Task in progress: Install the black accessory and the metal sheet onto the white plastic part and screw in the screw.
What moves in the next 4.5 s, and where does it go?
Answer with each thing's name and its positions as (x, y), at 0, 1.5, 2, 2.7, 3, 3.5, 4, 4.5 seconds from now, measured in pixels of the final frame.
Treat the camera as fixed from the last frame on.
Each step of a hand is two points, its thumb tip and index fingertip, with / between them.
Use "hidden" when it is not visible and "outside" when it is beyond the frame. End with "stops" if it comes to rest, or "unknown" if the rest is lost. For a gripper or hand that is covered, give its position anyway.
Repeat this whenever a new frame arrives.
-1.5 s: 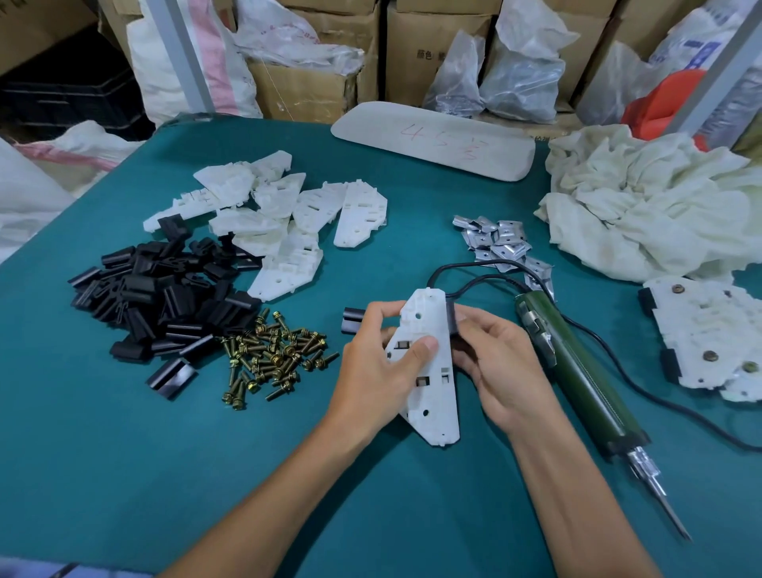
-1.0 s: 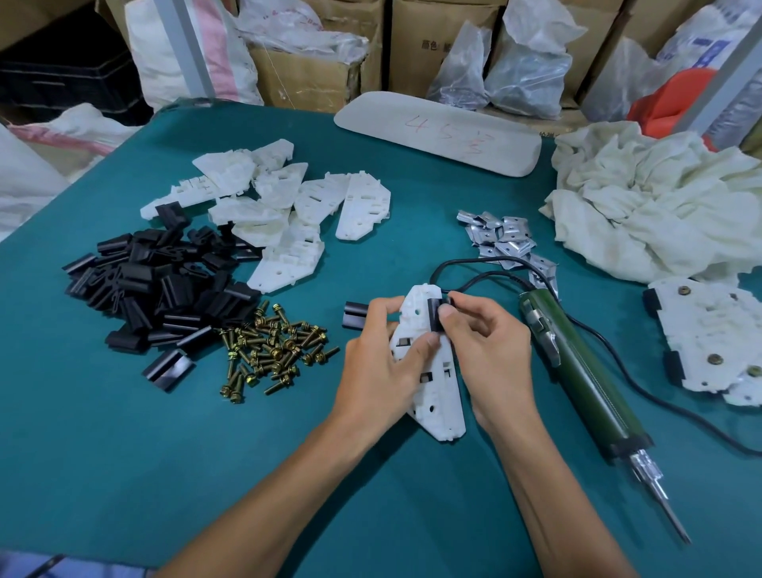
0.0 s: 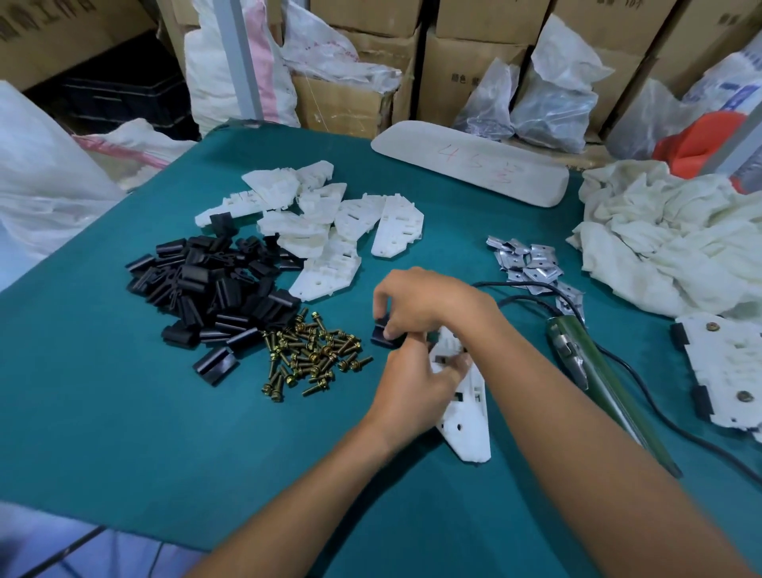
white plastic plate: (462, 399) (456, 408) (456, 408) (456, 408) (456, 408) (456, 408) (456, 408) (447, 406)
black plastic clip: (387, 334) (488, 445) (488, 445) (488, 445) (488, 445) (488, 445) (488, 445) (472, 443)
small metal sheet: hidden hidden hidden (425, 293) (413, 343) (421, 336) (463, 358) (462, 348)
left hand: (464, 354)/(448, 335) (468, 307)/(453, 281) (518, 251)/(496, 229) (423, 309)/(416, 286) (406, 360)/(417, 339) (422, 353)/(431, 310) (460, 374)/(478, 323) (460, 368)/(477, 320)
right hand: (389, 332)/(380, 316) (499, 320)/(494, 321) (501, 321)/(496, 325) (502, 321)/(498, 322) (503, 323)/(498, 323) (510, 337)/(502, 344) (499, 351)/(486, 354) (471, 354)/(480, 346)

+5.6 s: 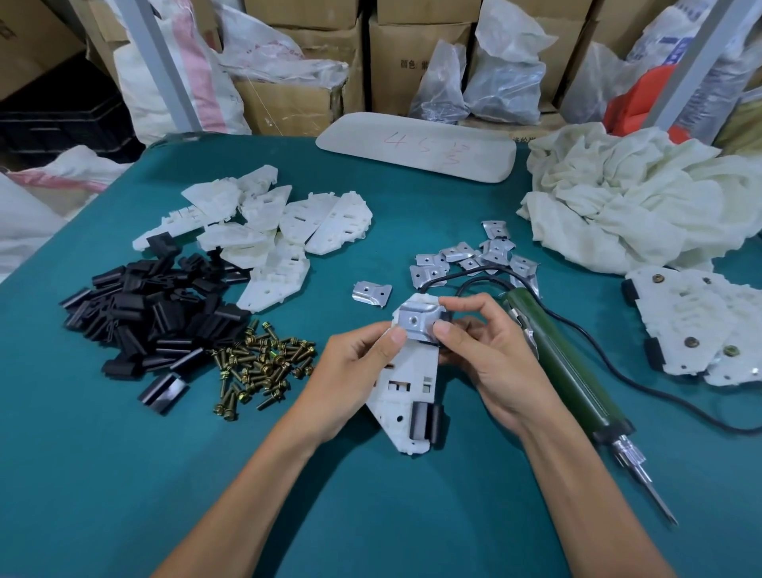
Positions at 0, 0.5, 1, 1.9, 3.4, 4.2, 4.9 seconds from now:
white plastic plate: (405, 379) (419, 366) (425, 359) (434, 349) (401, 327) (435, 406) (410, 396)
black plastic clip: hidden hidden hidden (457, 314) (427, 293) (395, 366) (369, 429)
black plastic clip: (426, 422) (442, 397) (447, 387) (459, 376) (445, 350) (462, 436) (461, 432)
small metal sheet: (418, 319) (431, 311) (439, 311) (433, 307) (406, 287) hidden hidden
small metal sheet: (371, 293) (372, 293) (371, 320) (432, 374) (417, 347) hidden hidden
left hand: (402, 328)/(423, 327) (367, 304)/(372, 258) (371, 331)/(372, 288) (432, 392)/(441, 343) (413, 364)/(398, 321) (453, 365)/(441, 367) (291, 335)/(293, 324)
right hand: (435, 329)/(438, 307) (441, 317)/(448, 294) (456, 311)/(458, 291) (456, 381)/(459, 374) (434, 374)/(441, 332) (524, 363)/(515, 341) (308, 349)/(315, 350)

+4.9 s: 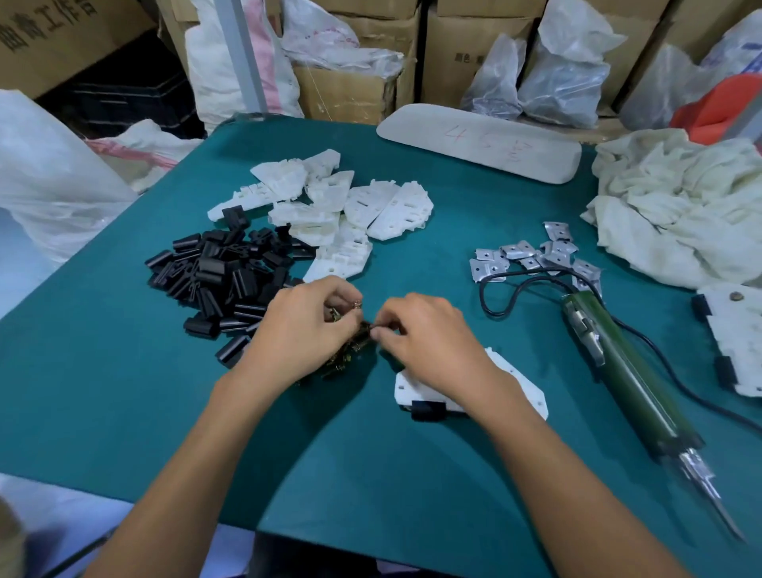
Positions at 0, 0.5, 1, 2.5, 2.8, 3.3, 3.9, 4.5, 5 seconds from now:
brass screw: (368, 330) (528, 380) (514, 380) stops
brass screw: (356, 307) (421, 369) hidden hidden hidden hidden hidden hidden hidden
green electric screwdriver: (631, 375) (631, 375) (631, 375) (631, 375) (626, 380) outside (731, 243) (718, 265) outside
left hand: (360, 313)/(362, 302) (416, 374)/(427, 359) (428, 378)/(436, 367) (493, 420)/(483, 335) (495, 419)/(484, 341) (497, 420)/(483, 339) stops
right hand: (375, 327)/(379, 330) (541, 377)/(530, 373) (518, 382)/(506, 379) (582, 357)/(598, 338) (601, 391)/(624, 376) outside/(760, 305) (692, 212)/(650, 240) (649, 252)/(641, 263) (678, 251)/(668, 280)

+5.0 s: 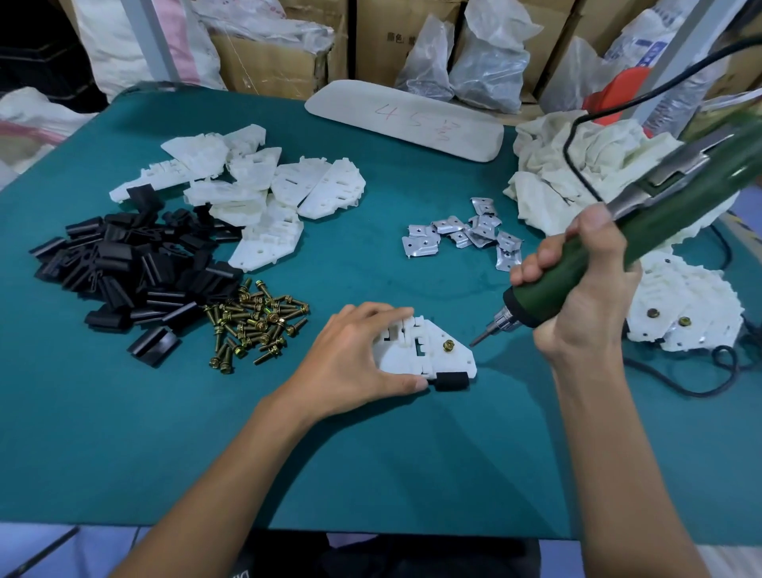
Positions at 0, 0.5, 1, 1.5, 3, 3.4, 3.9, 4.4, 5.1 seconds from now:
white plastic plate: (413, 349) (413, 351) (412, 350) (409, 346) (412, 341) (408, 341) (406, 338) (406, 341) (403, 317)
black plastic clip: hidden hidden hidden hidden (439, 314) (437, 313) (434, 310) (438, 315) (429, 288)
brass screw: hidden hidden hidden hidden (453, 333) (450, 334) (446, 330) (449, 336) (441, 297)
green electric screwdriver: (637, 220) (586, 206) (549, 199) (542, 198) (573, 189) (562, 190) (545, 187) (604, 174) (506, 355)
left hand: (429, 383)/(413, 306) (431, 387)/(413, 309) (430, 384)/(411, 308) (431, 377)/(409, 304) (437, 378)/(408, 311) (436, 376)/(405, 310) (435, 371)/(403, 312) (432, 377)/(409, 310) (423, 349)/(397, 297)
right hand: (572, 213)/(566, 240) (499, 211)/(505, 244) (469, 228)/(472, 251) (460, 213)/(475, 240) (493, 211)/(498, 235) (482, 213)/(491, 235) (472, 209)/(481, 232) (584, 186)/(523, 200) (469, 335)/(496, 347)

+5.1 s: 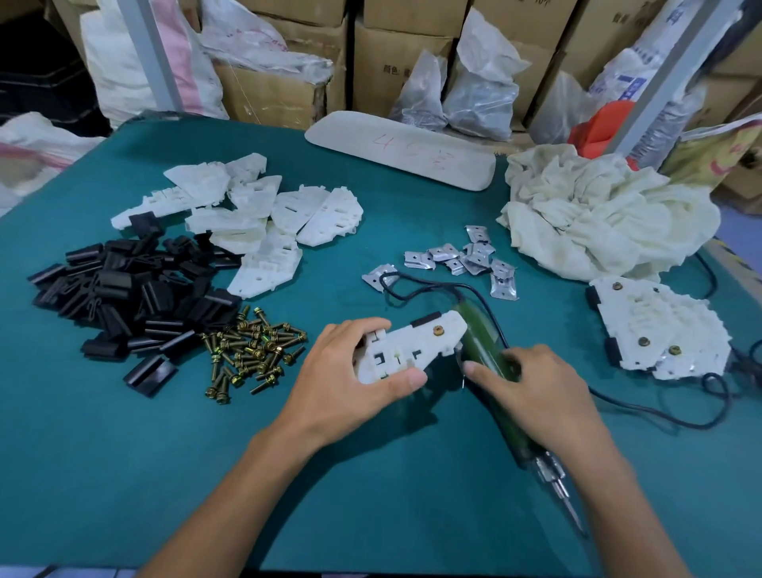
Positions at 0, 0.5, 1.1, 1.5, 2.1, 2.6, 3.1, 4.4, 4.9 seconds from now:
white plastic plate: (402, 350) (445, 343) (620, 307) (633, 312) stops
black plastic clip: (426, 319) (422, 301) (580, 291) (592, 294) stops
black plastic clip: hidden (402, 372) hidden hidden (614, 345) stops
brass screw: hidden (435, 373) hidden hidden (641, 335) stops
brass screw: (438, 330) (454, 296) (604, 279) (614, 280) stops
green electric screwdriver: (502, 384) (512, 379) (512, 379) (512, 379) (551, 361) stops
white plastic plate: (265, 268) (265, 268) (265, 268) (265, 268) (274, 254) (299, 228) (403, 333) (404, 353) (403, 355)
black plastic clip: hidden hidden hidden hidden hidden hidden hidden (175, 245) (384, 318)
left hand: (421, 379)/(395, 325) (376, 328)/(398, 328) (399, 348)/(405, 350) (391, 337)/(395, 337) (291, 273)/(246, 267) (230, 211)/(233, 260) (368, 336)/(359, 371) (180, 244)/(169, 247) (314, 288)/(315, 275)
right hand: (465, 363)/(492, 375) (435, 334)/(449, 328) (586, 313)/(612, 301) (599, 309)/(648, 291) (537, 390)/(546, 340) (458, 329)/(464, 294) (419, 288)/(427, 280) (409, 318)/(409, 294) (386, 317)/(380, 299)

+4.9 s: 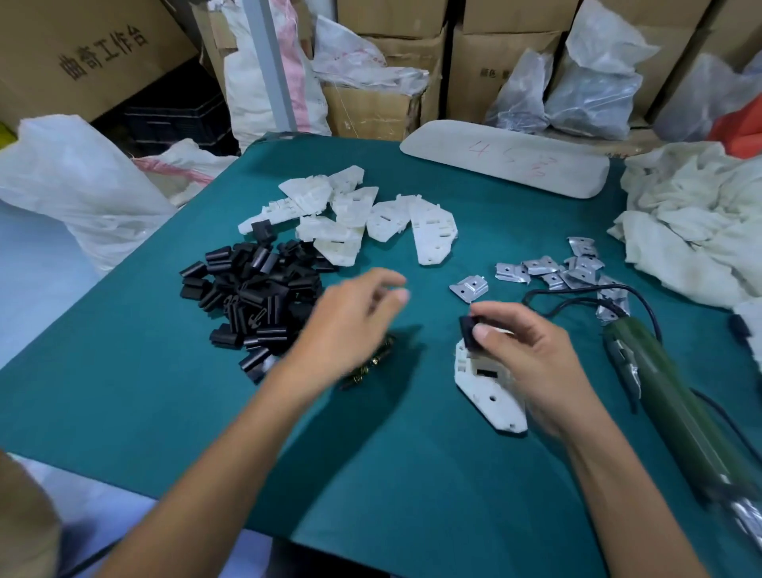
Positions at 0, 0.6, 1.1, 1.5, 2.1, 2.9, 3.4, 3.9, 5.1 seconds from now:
black plastic clip: (473, 333) (528, 332) (521, 326) (504, 325) (501, 324) (503, 323) (500, 313) (496, 314) (498, 321)
black plastic clip: hidden (409, 295) (414, 305) (414, 305) (414, 305) (468, 264) (524, 397) (505, 402) (502, 409)
left hand: (404, 296)/(405, 284) (417, 299)/(419, 282) (505, 336)/(493, 319) (488, 336)/(487, 321) (496, 333)/(480, 322) (496, 332)/(478, 321) (488, 326)/(473, 317) (487, 326)/(473, 313) (484, 332)/(469, 322)
right hand: (474, 331)/(470, 312) (529, 317)/(530, 308) (528, 328)/(516, 315) (513, 325)/(518, 312) (507, 321)/(511, 309) (465, 287)/(457, 249) (529, 395)/(514, 380) (512, 391)/(508, 383) (502, 394)/(508, 393)

